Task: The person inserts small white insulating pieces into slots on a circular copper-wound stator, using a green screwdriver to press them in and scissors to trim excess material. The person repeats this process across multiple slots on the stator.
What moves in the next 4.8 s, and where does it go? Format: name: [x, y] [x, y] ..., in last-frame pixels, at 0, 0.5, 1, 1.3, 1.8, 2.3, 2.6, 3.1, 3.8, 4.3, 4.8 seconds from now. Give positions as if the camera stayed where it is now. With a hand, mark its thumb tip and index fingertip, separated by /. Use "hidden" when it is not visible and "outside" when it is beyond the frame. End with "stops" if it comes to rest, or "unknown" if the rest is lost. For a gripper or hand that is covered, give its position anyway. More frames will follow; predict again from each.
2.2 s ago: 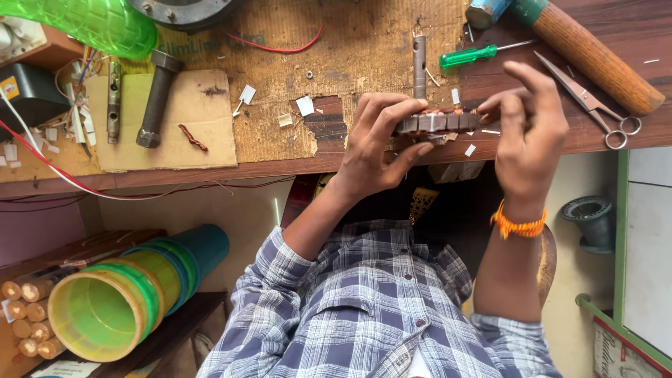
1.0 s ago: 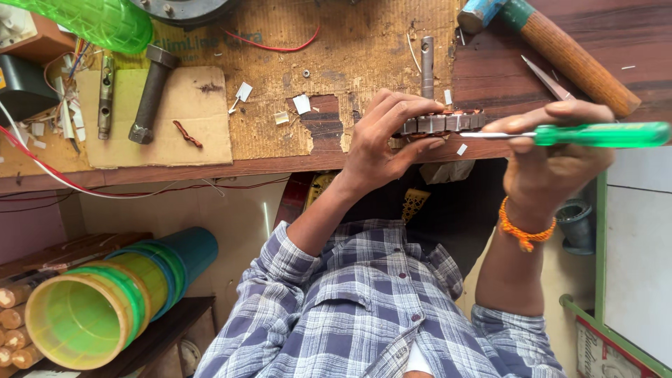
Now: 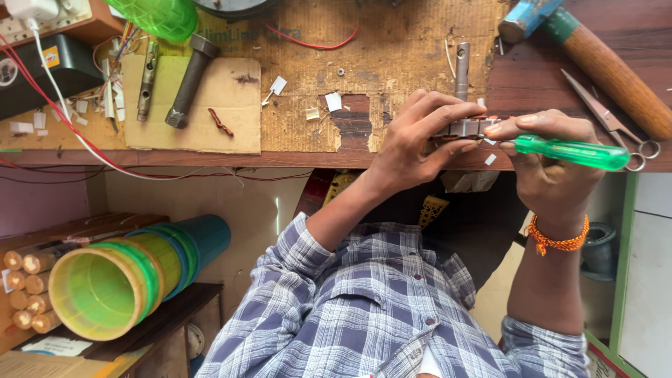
copper-wound stator with shaft: [462, 128] [470, 116] [467, 114] [472, 116] [465, 113] [483, 112] [493, 108] [480, 109] [479, 107] [467, 102] [470, 96]
green-handled screwdriver: [551, 149] [557, 135] [547, 146] [549, 150] outside [530, 122] [535, 111] [577, 163] [539, 154] [508, 137] [512, 134]
left hand: [473, 145]/[480, 106] [474, 134]/[483, 93] [471, 134]/[482, 92] [471, 135]/[478, 97] [462, 136]/[463, 88] [473, 128]/[481, 91] [483, 123]/[486, 88] [474, 128]/[474, 91] [471, 125]/[485, 87] [462, 122]/[473, 81] [464, 113]/[483, 74]
right hand: [513, 135]/[533, 122] [508, 121]/[538, 107] [494, 125]/[517, 118] [501, 129]/[522, 119] [635, 94]/[645, 93] [565, 94]/[561, 78] [514, 129]/[534, 98] [597, 187]/[607, 126] [530, 157]/[538, 140] [506, 152]/[509, 119] [495, 137]/[502, 102]

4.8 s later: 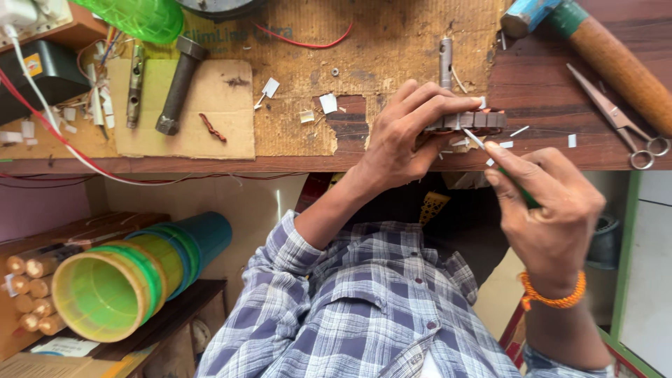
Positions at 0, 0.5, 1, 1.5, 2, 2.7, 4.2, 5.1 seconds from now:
copper-wound stator with shaft: [462, 122] [459, 132] [477, 129] [482, 144] [480, 126] [438, 146] [438, 126] [441, 116]
green-handled screwdriver: [502, 170] [525, 159] [636, 130] [579, 151] [583, 132] [489, 88] [481, 186] [465, 165]
left hand: [456, 136]/[475, 101] [452, 147]/[479, 117] [465, 149]/[489, 96] [472, 157]/[491, 128] [475, 144]/[468, 110] [452, 196]/[411, 82] [447, 189]/[427, 90] [441, 183]/[426, 83]
right hand: [486, 168]/[492, 135] [511, 165]/[508, 138] [670, 133]/[621, 131] [609, 154]/[573, 144] [617, 135]/[568, 129] [520, 72]/[476, 79] [463, 183]/[473, 165] [472, 181]/[463, 151]

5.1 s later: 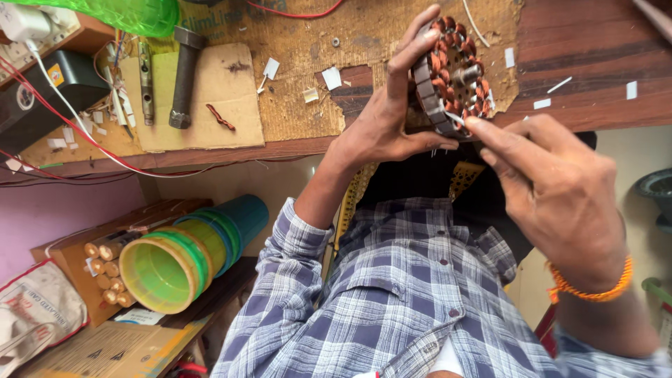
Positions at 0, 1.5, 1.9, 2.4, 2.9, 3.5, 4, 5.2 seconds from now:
copper-wound stator with shaft: [452, 79] [445, 91] [449, 100] [461, 111] [457, 63] [442, 70] [435, 65] [451, 77]
green-handled screwdriver: [478, 134] [583, 111] [584, 66] [588, 66] [577, 82] [642, 141] [572, 171] [622, 189]
left hand: [458, 154]/[429, 42] [452, 161]/[434, 42] [430, 135]/[460, 56] [453, 131]/[461, 98] [456, 89]/[448, 53] [440, 99]/[438, 68] [442, 110]/[445, 61] [453, 118]/[458, 52]
right hand: [489, 152]/[476, 119] [570, 128]/[593, 96] [582, 90]/[594, 73] [588, 90]/[599, 80] [575, 106]/[611, 70] outside [581, 178]/outside [566, 166]/[637, 151]

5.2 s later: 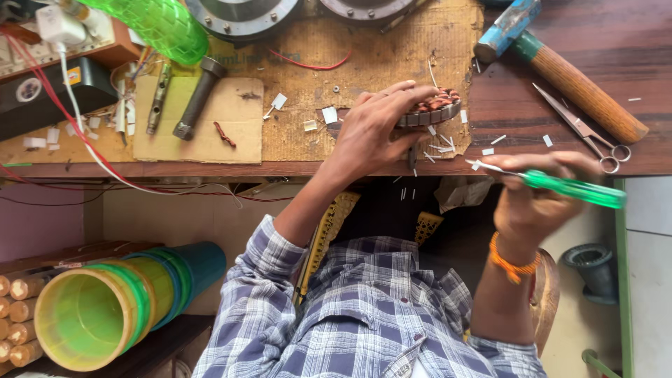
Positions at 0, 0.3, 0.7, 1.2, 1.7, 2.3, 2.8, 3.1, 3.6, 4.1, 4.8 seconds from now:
green-handled screwdriver: [551, 184] [507, 149] [513, 141] [482, 157] [513, 148] [479, 164] [471, 168] [470, 177] [478, 94] [493, 97] [493, 97]
left hand: [426, 140]/[431, 87] [420, 132]/[432, 96] [430, 137]/[450, 98] [429, 124]/[448, 96] [424, 126]/[445, 100] [431, 125]/[452, 97] [432, 123]/[453, 98] [441, 123]/[458, 97] [363, 97]/[359, 74] [343, 112]/[327, 93] [372, 188]/[367, 145]
right hand: [512, 167]/[556, 157] [475, 136]/[503, 129] [471, 131]/[492, 122] [450, 136]/[463, 139] [479, 134]/[496, 131] [453, 140]/[468, 141] [448, 143]/[466, 145] [448, 145]/[462, 148] [478, 101]/[485, 94] [497, 90]/[495, 94] [381, 203]/[372, 197]

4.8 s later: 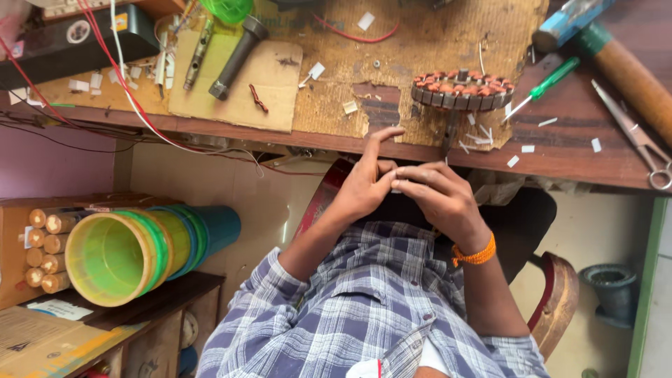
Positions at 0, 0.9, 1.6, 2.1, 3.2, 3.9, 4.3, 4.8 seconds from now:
steel scissors: [635, 134] [635, 134] [630, 144] [660, 216] [494, 240] [495, 243] [631, 264] [600, 241]
small white insulating paper piece: hidden [448, 219] [463, 222] [474, 224] [498, 209] stops
left hand: [398, 173]/[400, 128] [450, 220]/[450, 213] [452, 201]/[450, 196] [476, 218]/[486, 219] [509, 200]/[508, 199] [509, 198]/[508, 201] [507, 210]/[524, 194] [497, 238]/[514, 233]
right hand: [407, 189]/[398, 182] [490, 213]/[501, 214] [638, 182]/[666, 166] [613, 219]/[647, 208] [471, 296]/[465, 253] [476, 293]/[471, 268] [547, 277]/[552, 235] [504, 245]/[518, 228]

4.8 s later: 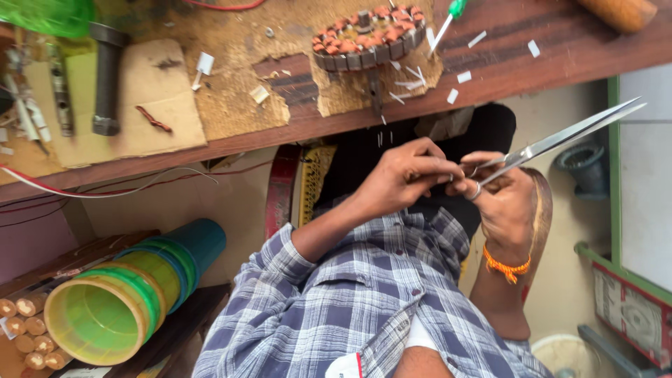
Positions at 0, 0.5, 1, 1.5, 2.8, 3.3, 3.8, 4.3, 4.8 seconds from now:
steel scissors: [541, 148] [511, 163] [528, 156] [436, 179] [441, 179] [441, 180] [563, 171] [538, 143] [554, 153]
small white insulating paper piece: [444, 153] [442, 157] [440, 162] [433, 148] [436, 146] [434, 143] [456, 159] [460, 183] [458, 167]
left hand: [445, 181]/[458, 172] [435, 176]/[439, 169] [433, 165]/[439, 151] [429, 142]/[432, 138] [433, 138]/[435, 133] [431, 136]/[433, 134] [443, 157]/[444, 155] [452, 173]/[460, 167] [446, 168]/[453, 160]
right hand: [457, 182]/[465, 161] [440, 179]/[455, 163] [442, 173]/[457, 150] [423, 238]/[406, 201] [431, 245]/[414, 205] [433, 240]/[425, 227] [467, 168]/[488, 148] [462, 173]/[465, 155] [462, 170]/[479, 156]

